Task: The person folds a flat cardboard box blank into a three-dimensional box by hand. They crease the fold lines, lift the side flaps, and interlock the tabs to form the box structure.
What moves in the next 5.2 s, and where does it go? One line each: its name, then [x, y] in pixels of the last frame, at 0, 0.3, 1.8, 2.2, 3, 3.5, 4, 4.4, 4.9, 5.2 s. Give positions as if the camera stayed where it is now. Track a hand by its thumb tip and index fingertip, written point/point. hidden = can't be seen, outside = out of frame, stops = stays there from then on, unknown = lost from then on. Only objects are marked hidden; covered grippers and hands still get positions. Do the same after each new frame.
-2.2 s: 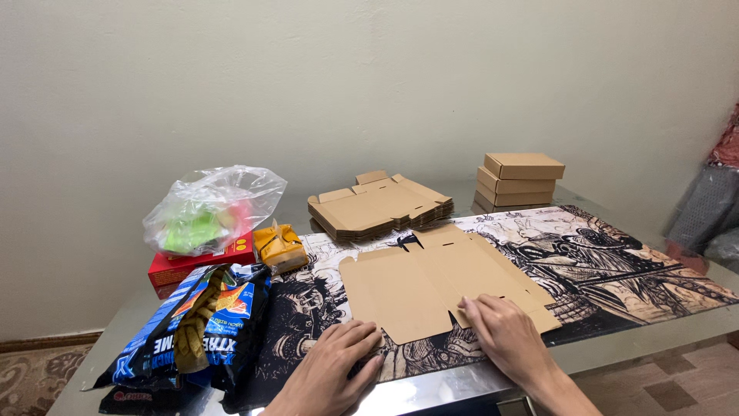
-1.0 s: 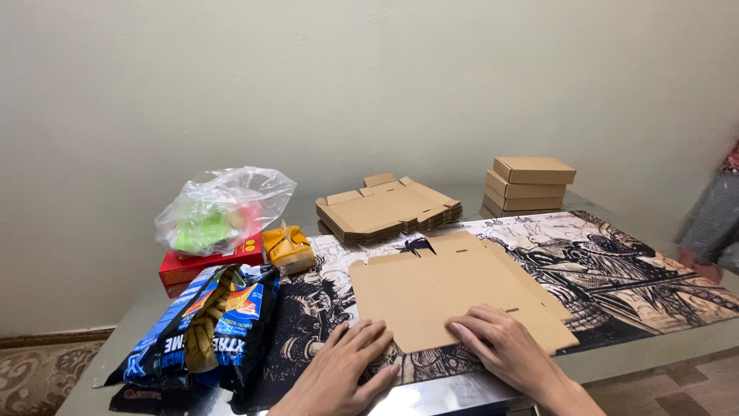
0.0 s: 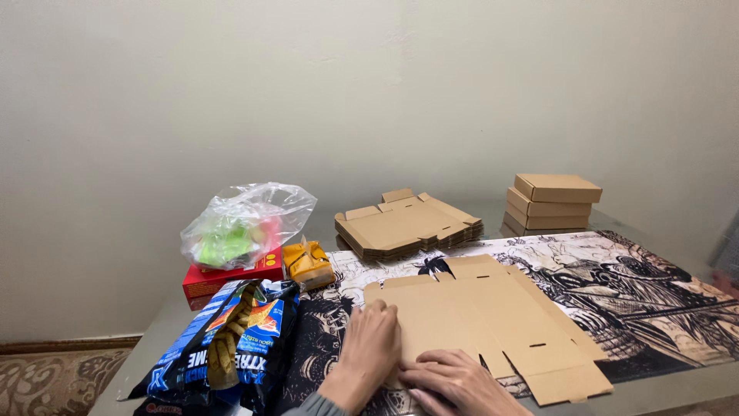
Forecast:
flat cardboard box blank: [471, 326] [467, 329] [465, 340] [444, 340] [436, 338] stops
left hand: [389, 324]/[391, 324] [381, 317]/[378, 293] [410, 312]/[387, 298] [408, 312]/[385, 306] [426, 315]/[419, 299] [423, 315]/[419, 301] [425, 317]/[418, 298] [426, 319]/[417, 297] [450, 328]/[439, 304] [457, 328]/[437, 315]
right hand: [411, 392]/[400, 377] [399, 393]/[387, 383] [456, 302]/[440, 291] [423, 305]/[413, 294] [456, 309]/[432, 293] [444, 314]/[433, 299] [442, 320]/[430, 301] [453, 367]/[443, 304] [457, 380]/[444, 305] [460, 310]/[448, 289]

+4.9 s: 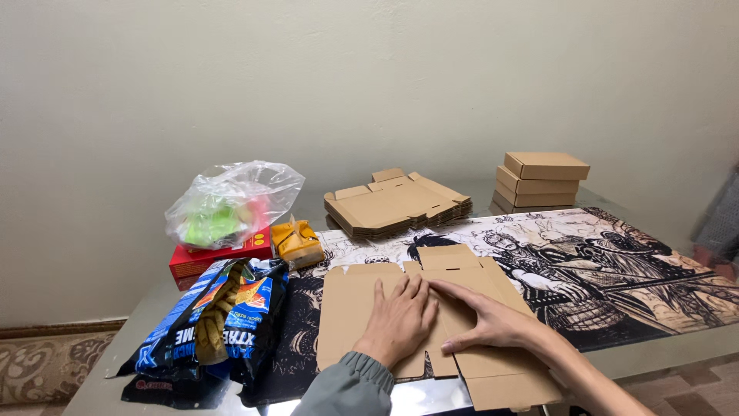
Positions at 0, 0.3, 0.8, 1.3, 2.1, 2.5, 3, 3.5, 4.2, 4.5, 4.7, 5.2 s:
left hand: [437, 303]/[427, 280] [444, 302]/[425, 291] [445, 306]/[431, 285] [433, 292]/[425, 273] [440, 279]/[431, 277] [444, 279]/[437, 273] [444, 278]/[440, 270] [447, 282]/[443, 285] [452, 290]/[436, 283] [441, 292]/[428, 278] stops
right hand: [443, 351]/[431, 280] [447, 285]/[436, 265] [434, 275]/[422, 262] [441, 276]/[434, 260] [470, 275]/[450, 257] [476, 278]/[453, 259] [475, 275]/[455, 270] [491, 270]/[472, 271] [502, 279]/[478, 263] [496, 279]/[475, 259] [498, 281]/[477, 261] [489, 277]/[472, 254]

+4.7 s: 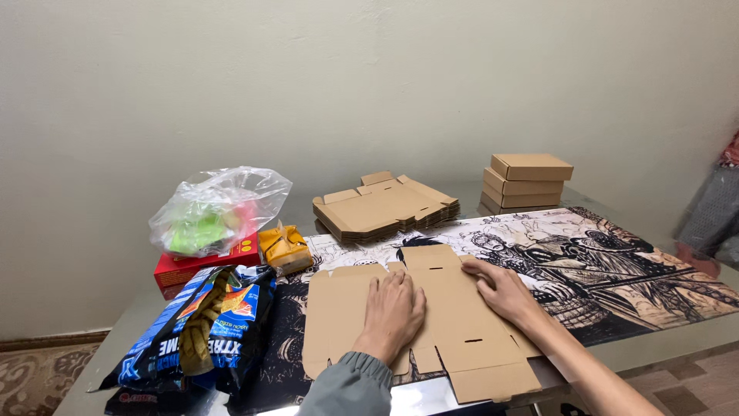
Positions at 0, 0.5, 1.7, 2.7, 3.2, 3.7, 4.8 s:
right hand: [483, 282]/[462, 263] [475, 278]/[457, 256] [471, 284]/[457, 269] [465, 281]/[458, 265] [464, 284]/[451, 268] [465, 284]/[454, 265] [469, 280]/[455, 258]

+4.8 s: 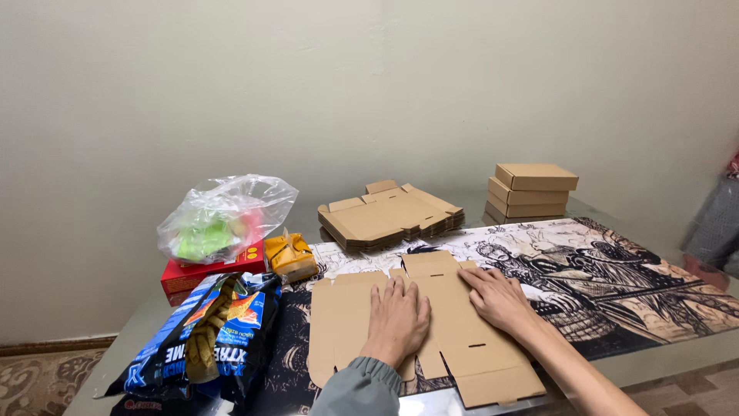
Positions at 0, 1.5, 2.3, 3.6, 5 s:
left hand: [425, 298]/[414, 290] [366, 355]/[350, 319] stops
right hand: [473, 290]/[459, 268] [502, 317]/[492, 296] [501, 338]/[490, 298] [504, 336]/[497, 293] [510, 363]/[491, 304]

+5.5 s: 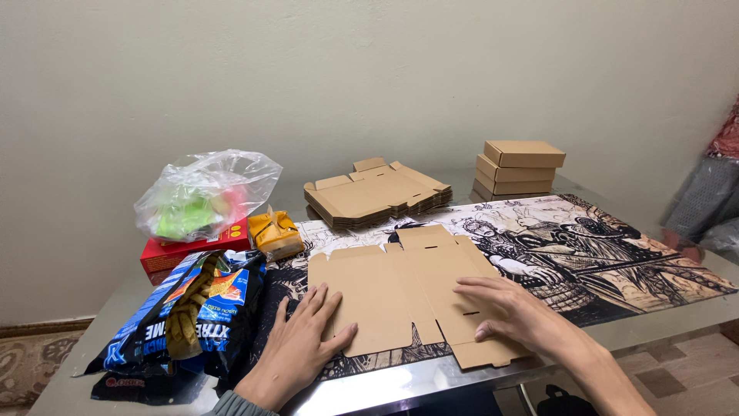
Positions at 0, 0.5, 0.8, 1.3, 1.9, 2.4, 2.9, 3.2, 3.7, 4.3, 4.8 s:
flat cardboard box blank: [413, 291] [415, 288] [424, 283] [427, 280] [430, 280] [429, 278] [432, 280] [427, 285] [422, 298] [412, 299] [413, 299]
left hand: [354, 328]/[340, 294] [357, 328]/[343, 293] [366, 334]/[356, 324] [365, 334]/[360, 327] [365, 334]/[371, 318] [362, 334]/[370, 315] [363, 335]/[369, 326] [366, 300]/[354, 306] [376, 280]/[362, 259] [389, 275]/[380, 260] [406, 272]/[378, 259]
right hand: [474, 337]/[456, 285] [460, 334]/[447, 293] [472, 317]/[465, 293] [459, 314]/[448, 303] [419, 331]/[412, 324] [413, 339]/[394, 321] [421, 326]/[409, 322] [399, 351]/[390, 334] [405, 299]/[402, 276] [394, 278]/[394, 259] [405, 267]/[405, 249]

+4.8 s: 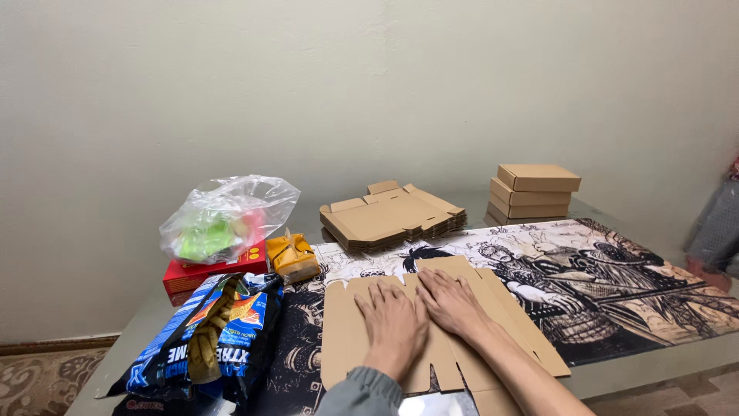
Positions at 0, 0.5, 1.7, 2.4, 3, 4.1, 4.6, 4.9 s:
flat cardboard box blank: [427, 325] [428, 324] [427, 325] [428, 326] [429, 317] [432, 318] [432, 312] [435, 310]
left hand: [420, 297]/[392, 283] [423, 300]/[415, 286] [447, 315]/[437, 295] [488, 355]/[444, 295] [492, 350]/[440, 292] [532, 382]/[480, 339] [522, 372]/[471, 330] [488, 369]/[466, 369]
right hand: [419, 291]/[419, 273] [468, 283]/[468, 263] [438, 280]/[436, 266] [448, 278]/[453, 274] [475, 283]/[476, 267] [481, 284]/[476, 270] [506, 309]/[496, 283] [514, 322]/[513, 292]

